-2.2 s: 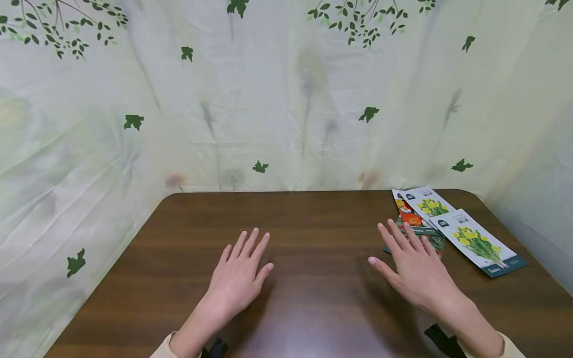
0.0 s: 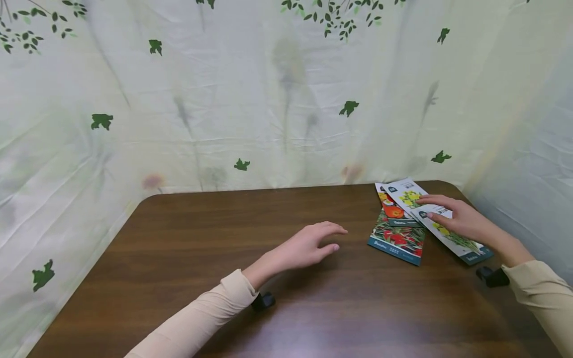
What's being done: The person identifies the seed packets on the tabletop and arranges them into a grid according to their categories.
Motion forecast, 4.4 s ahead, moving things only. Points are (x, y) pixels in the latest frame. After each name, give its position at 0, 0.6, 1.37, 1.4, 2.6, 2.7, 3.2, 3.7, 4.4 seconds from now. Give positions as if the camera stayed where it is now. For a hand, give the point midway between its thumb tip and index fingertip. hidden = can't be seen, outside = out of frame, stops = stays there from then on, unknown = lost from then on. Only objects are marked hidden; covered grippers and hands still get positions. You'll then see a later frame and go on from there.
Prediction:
left hand: (335, 240) (362, 235) (385, 240) (386, 240) (394, 247) stops

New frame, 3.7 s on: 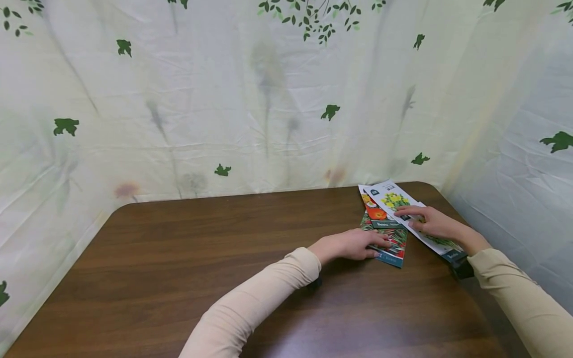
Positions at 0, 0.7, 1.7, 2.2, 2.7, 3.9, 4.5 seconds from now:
red flower seed packet: (384, 236) (384, 236) (382, 239) (380, 241) (378, 244) (369, 250) (364, 253)
left hand: (376, 250) (377, 251) (375, 254) (372, 257) (369, 260) (360, 266) (354, 270)

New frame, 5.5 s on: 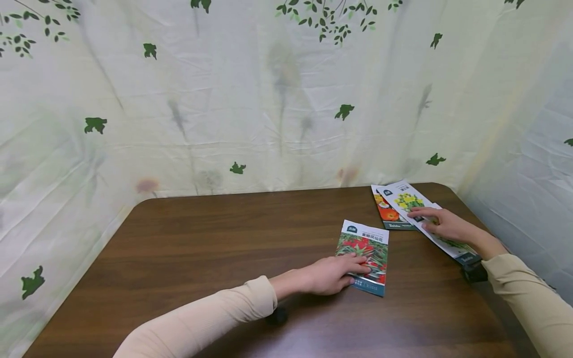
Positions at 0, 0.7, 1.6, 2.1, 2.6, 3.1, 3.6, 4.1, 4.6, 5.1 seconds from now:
red flower seed packet: (363, 257) (351, 261) (335, 263) (325, 265) (314, 267) (311, 269) (306, 270) (301, 272) (291, 275) (287, 278)
left hand: (353, 275) (344, 281) (330, 285) unknown

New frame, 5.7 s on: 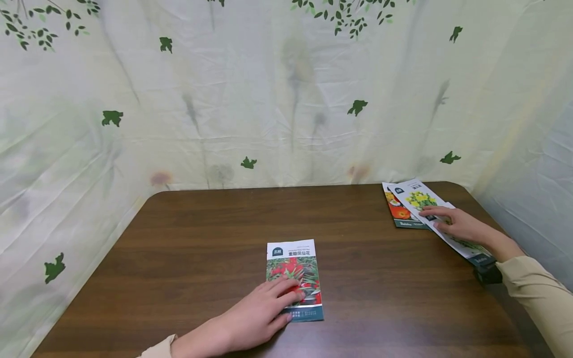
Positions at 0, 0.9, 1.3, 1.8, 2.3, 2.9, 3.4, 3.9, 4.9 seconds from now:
red flower seed packet: (293, 279) (288, 287) (285, 291) stops
left hand: (291, 305) (286, 315) (283, 322) stops

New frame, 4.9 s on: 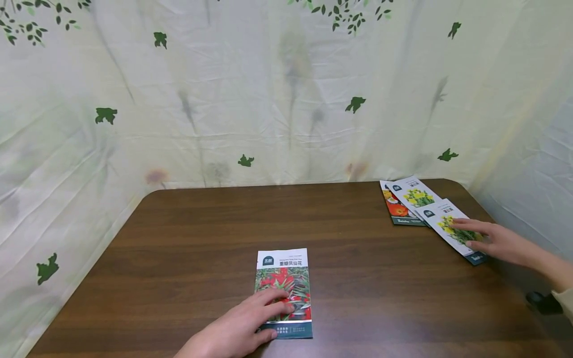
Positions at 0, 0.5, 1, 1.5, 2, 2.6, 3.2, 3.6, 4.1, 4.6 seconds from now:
yellow dandelion seed packet: (455, 231) (457, 235) (456, 237) (456, 240) (452, 245) (449, 250) (444, 253) (437, 257) (431, 260) (426, 263)
right hand: (447, 235) (448, 241) (448, 246) (445, 250) (444, 255) (439, 261) (434, 266) (428, 269) unknown

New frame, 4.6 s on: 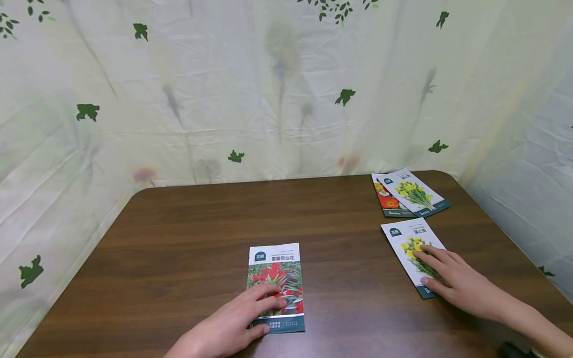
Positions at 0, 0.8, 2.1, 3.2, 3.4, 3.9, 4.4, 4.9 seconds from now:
yellow dandelion seed packet: (416, 255) (410, 257) (403, 261) (391, 263) (387, 265) (381, 267) (378, 268) (375, 271)
right hand: (407, 266) (400, 270) (391, 273) (377, 277) (375, 277) (371, 278) (368, 280) (364, 283)

